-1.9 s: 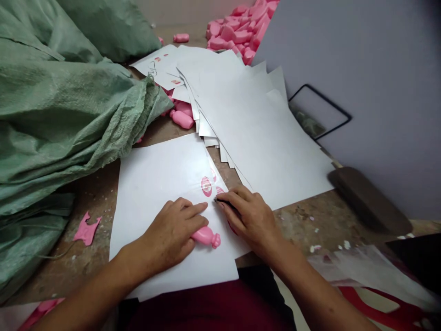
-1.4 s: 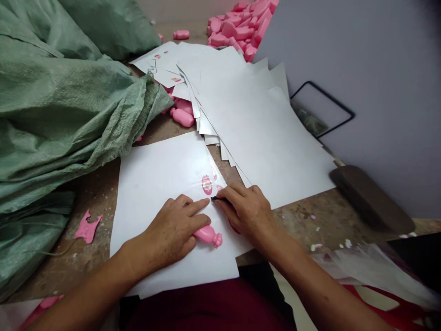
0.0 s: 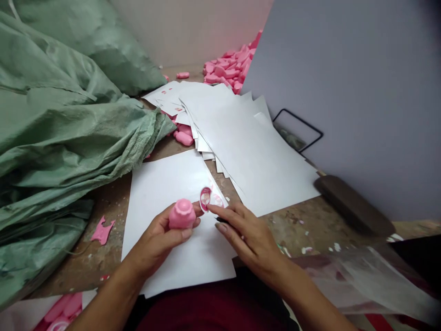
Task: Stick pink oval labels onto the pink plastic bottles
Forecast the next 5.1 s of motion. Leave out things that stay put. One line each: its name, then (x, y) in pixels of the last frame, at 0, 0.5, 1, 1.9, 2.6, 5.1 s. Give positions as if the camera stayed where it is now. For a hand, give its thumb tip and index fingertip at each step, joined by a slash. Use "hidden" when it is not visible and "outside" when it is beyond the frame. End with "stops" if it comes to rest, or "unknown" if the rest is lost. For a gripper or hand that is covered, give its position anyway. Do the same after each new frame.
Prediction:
pink plastic bottle: (182, 215) (194, 241) (195, 236) (203, 234) (203, 234) hidden
pink oval label: (205, 199) (222, 226) (228, 223) (210, 241) (207, 238) hidden
small black blade tool: (222, 220) (252, 207) (256, 213) (234, 227) (229, 225) (335, 190)
white glossy backing sheet: (174, 213) (174, 213) (174, 213) (174, 213) (174, 213) (258, 163)
left hand: (190, 230)/(198, 208) (205, 263)/(212, 234) (208, 252)/(210, 229) (188, 215)/(205, 210) (194, 216)/(207, 210) unknown
right hand: (220, 220)/(209, 210) (233, 209)/(237, 211) (234, 211)/(235, 216) (213, 228)/(213, 205) (211, 226)/(212, 206) (324, 184)/(312, 187)

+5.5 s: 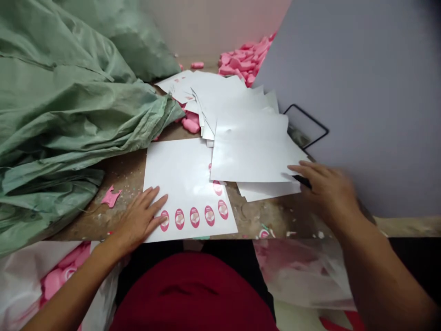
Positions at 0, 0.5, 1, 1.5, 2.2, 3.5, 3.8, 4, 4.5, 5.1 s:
small black blade tool: (302, 180) (250, 207) (334, 185) hidden (382, 142) (351, 199) (320, 200) (284, 202) (218, 206) (216, 206)
white glossy backing sheet: (251, 150) (246, 199) (227, 203) (322, 66) (263, 126) (266, 144) stops
dark brown glasses case: (345, 199) (345, 199) (345, 199) (345, 199) (345, 199) (332, 187) (337, 173) (295, 151) (303, 161) (303, 161)
left hand: (165, 214)/(167, 196) (161, 212)/(164, 195) (171, 219)/(182, 202) (177, 187)/(169, 159) (225, 149)/(245, 143) (254, 173)/(261, 165) (219, 180)/(235, 173) (185, 190)/(196, 182) (196, 205)/(208, 200) (200, 206)/(209, 199)
right hand: (297, 182)/(284, 172) (240, 199)/(234, 190) (266, 254)/(242, 237) outside (349, 141)/(345, 130) (337, 200)/(344, 188) (334, 180)/(336, 170) (296, 162)/(307, 152) (219, 208)/(215, 208) (217, 205)/(214, 209)

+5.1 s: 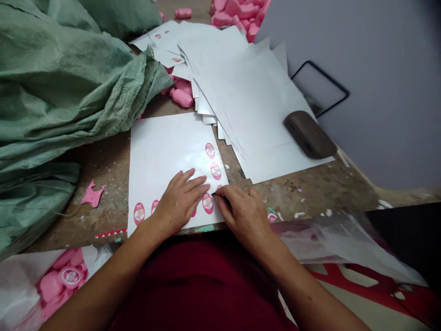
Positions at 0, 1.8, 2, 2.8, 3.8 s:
pink plastic bottle: (182, 97) (182, 97) (182, 97) (183, 120) (204, 198)
pink oval label: (207, 203) (230, 198) (236, 192) hidden (208, 203)
left hand: (199, 196)/(209, 187) (193, 197)/(208, 180) (185, 160)/(195, 148) (190, 111)/(189, 108) (190, 170)/(214, 172)
right hand: (218, 194)/(216, 198) (231, 186)/(238, 197) (248, 176)/(245, 191) unknown

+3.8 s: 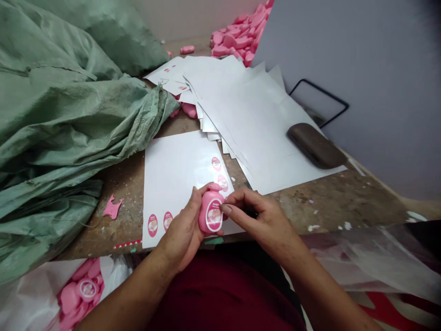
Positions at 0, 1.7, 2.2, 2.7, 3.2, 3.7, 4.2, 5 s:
small black blade tool: hidden (230, 206) (227, 205) (223, 204) (215, 211) (211, 211) (214, 211) hidden
pink plastic bottle: hidden hidden hidden (137, 157) (182, 193) (183, 192) (183, 192) (190, 205)
left hand: (197, 185)/(219, 186) (128, 144)/(129, 143) unknown
right hand: (223, 205)/(225, 209) (219, 205)/(217, 199) unknown

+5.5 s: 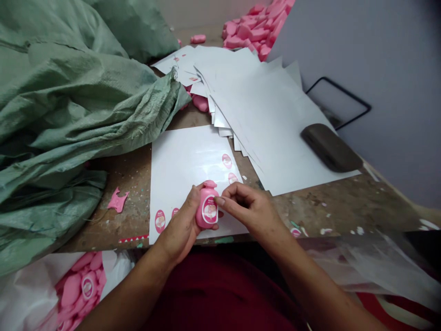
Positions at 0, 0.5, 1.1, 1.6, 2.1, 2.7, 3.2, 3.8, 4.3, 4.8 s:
small black blade tool: hidden (228, 202) (222, 202) (224, 202) (226, 202) (210, 209) (215, 209) hidden hidden hidden
pink plastic bottle: hidden hidden hidden hidden (130, 150) (182, 189) (181, 189) (183, 192) (197, 208) (197, 207)
pink oval label: (193, 216) (193, 216) (193, 216) (193, 216) (193, 216) (193, 216) (193, 216) (204, 213) (199, 212) (197, 211)
left hand: (195, 184)/(213, 185) (229, 227)/(218, 190) (116, 192)/(116, 182) unknown
right hand: (215, 197)/(224, 206) (214, 200)/(221, 193) (208, 203)/(210, 199) unknown

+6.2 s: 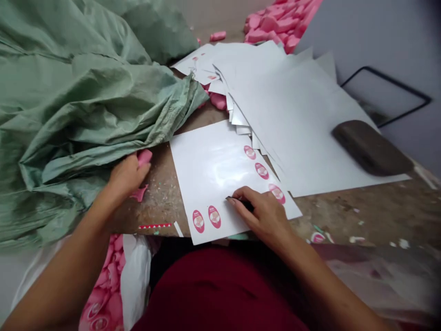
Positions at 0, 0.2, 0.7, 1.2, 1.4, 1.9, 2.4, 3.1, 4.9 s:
small black blade tool: (241, 201) (235, 209) (237, 209) (221, 212) (221, 212) (221, 212) hidden hidden hidden
pink plastic bottle: (143, 159) (194, 184) (209, 197) (196, 186) (196, 186) (196, 186) (197, 188) (213, 204) hidden
pink oval label: (214, 217) (214, 217) (214, 217) (214, 217) (214, 217) (214, 217) (220, 211) (216, 206) hidden
left hand: (164, 170)/(158, 162) (197, 187)/(193, 177) (207, 203)/(209, 192) (204, 184)/(198, 174) (204, 184)/(198, 174) (204, 183)/(198, 173) (207, 183)/(202, 175) (204, 184)/(221, 185) unknown
right hand: (229, 201)/(231, 204) (227, 204)/(228, 207) (226, 207)/(220, 202) (217, 209)/(220, 213) (218, 209)/(221, 213) (214, 208)/(218, 211) (225, 200)/(236, 208) (222, 197)/(230, 204) unknown

